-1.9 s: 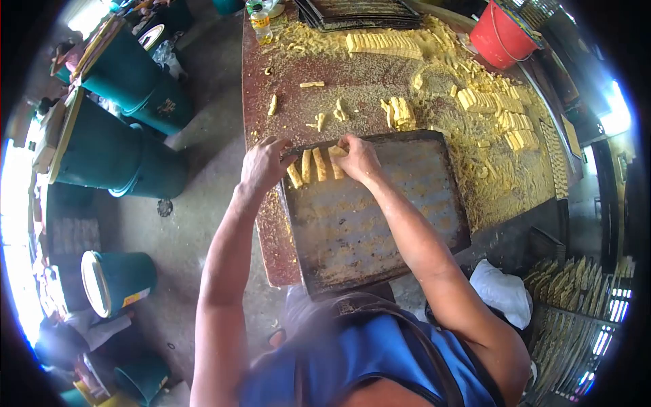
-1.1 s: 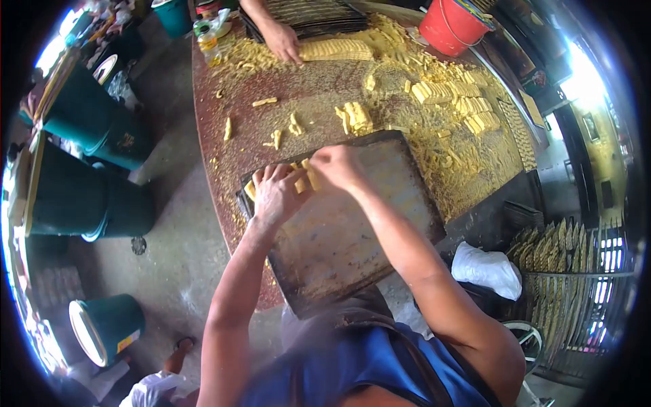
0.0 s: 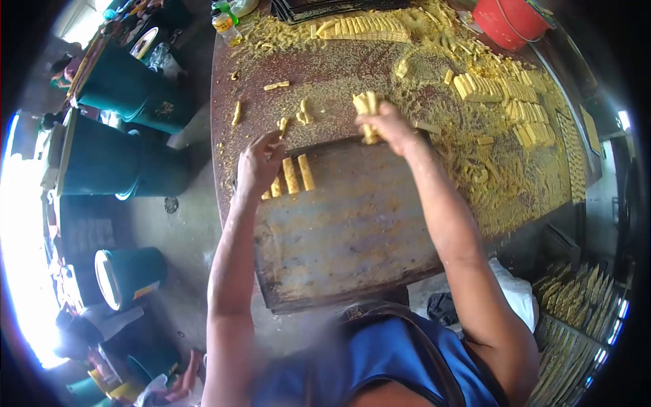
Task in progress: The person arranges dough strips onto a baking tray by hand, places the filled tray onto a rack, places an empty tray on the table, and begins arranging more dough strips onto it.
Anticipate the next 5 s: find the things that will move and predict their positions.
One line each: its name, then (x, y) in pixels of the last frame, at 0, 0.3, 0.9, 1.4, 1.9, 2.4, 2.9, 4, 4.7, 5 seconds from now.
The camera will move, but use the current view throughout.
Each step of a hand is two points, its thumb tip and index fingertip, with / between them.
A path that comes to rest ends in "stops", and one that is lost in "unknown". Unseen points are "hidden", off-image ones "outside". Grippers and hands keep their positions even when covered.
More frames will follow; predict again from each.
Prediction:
small bunch of dough strips: (370, 124) (320, 150) (333, 157) (343, 150) (369, 156) (370, 157) (370, 157) hidden hidden hidden
handful of dough strips: (368, 103) (368, 103) (368, 103) (368, 103) (368, 103) (368, 103) (378, 103) (395, 155) (422, 152) (405, 153)
left hand: (281, 146)/(279, 131) (302, 186)/(300, 164) (331, 187)/(326, 165) (344, 186)/(343, 170) (357, 182)/(356, 161) (362, 117)/(360, 101) (361, 109)/(360, 102) (395, 178)/(396, 155) (424, 144)/(421, 141) (379, 120)/(377, 120)
right hand: (355, 117)/(358, 109) (315, 157)/(327, 144) (333, 161)/(341, 155) (343, 154)/(350, 146) (369, 155)/(381, 154) (385, 101)/(395, 103) (377, 96)/(380, 94) (406, 150)/(408, 147) (426, 117)/(424, 116) (370, 111)/(372, 109)

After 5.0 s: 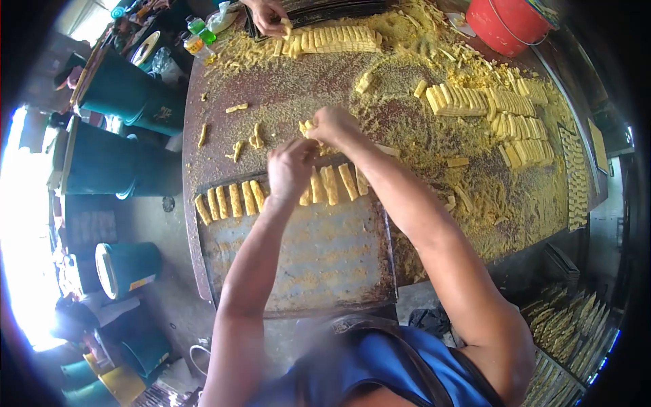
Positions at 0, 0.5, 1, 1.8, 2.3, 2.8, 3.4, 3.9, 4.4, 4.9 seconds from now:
yellow dough strip: (307, 128) (273, 195) (204, 238) hidden hidden (211, 237) stops
yellow dough strip: (364, 81) (364, 81) (364, 81) (364, 81) (360, 76) (204, 217) (214, 228) (223, 236) stops
pair of dough strips: (458, 162) (458, 162) (457, 161) (456, 159) (472, 171) (283, 205) (236, 228) (240, 234) stops
short yellow dough strip: (420, 89) (420, 89) (420, 89) (420, 89) (420, 89) (420, 89) (420, 89) (420, 89) (391, 88) (252, 234)
left hand: (316, 147)/(315, 147) (196, 202)/(194, 194) (206, 259)/(198, 242) (338, 120)/(335, 112) (368, 81)/(363, 73) (196, 209)/(199, 198) (220, 261)/(218, 245) (201, 251)/(204, 242) (205, 253)/(205, 247) (232, 253)/(225, 239)
right hand: (318, 133)/(322, 131) (266, 200)/(273, 188) (205, 243)/(209, 237) (456, 157)/(454, 150) (467, 170)/(472, 171) (271, 197)/(277, 191) (238, 233)/(241, 226) (394, 123)/(407, 112) (392, 93)/(394, 82) (252, 227)/(257, 218)

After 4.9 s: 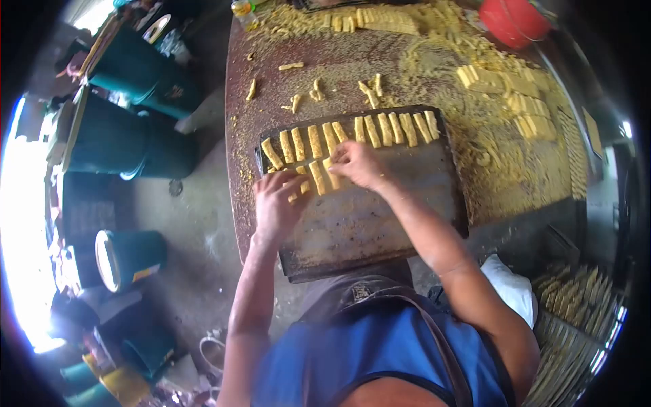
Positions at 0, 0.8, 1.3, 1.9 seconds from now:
short yellow dough strip: (332, 173) (369, 176) hidden hidden
block of sliced dough strips: (535, 126) (535, 126) (534, 127) (511, 136)
left hand: (310, 192)/(306, 176) (416, 165)/(419, 154) (537, 140)/(538, 118) (509, 145)/(509, 125)
right hand: (329, 168)/(332, 160) (539, 148)/(541, 147) (548, 119)/(552, 122) (526, 131)/(529, 131)

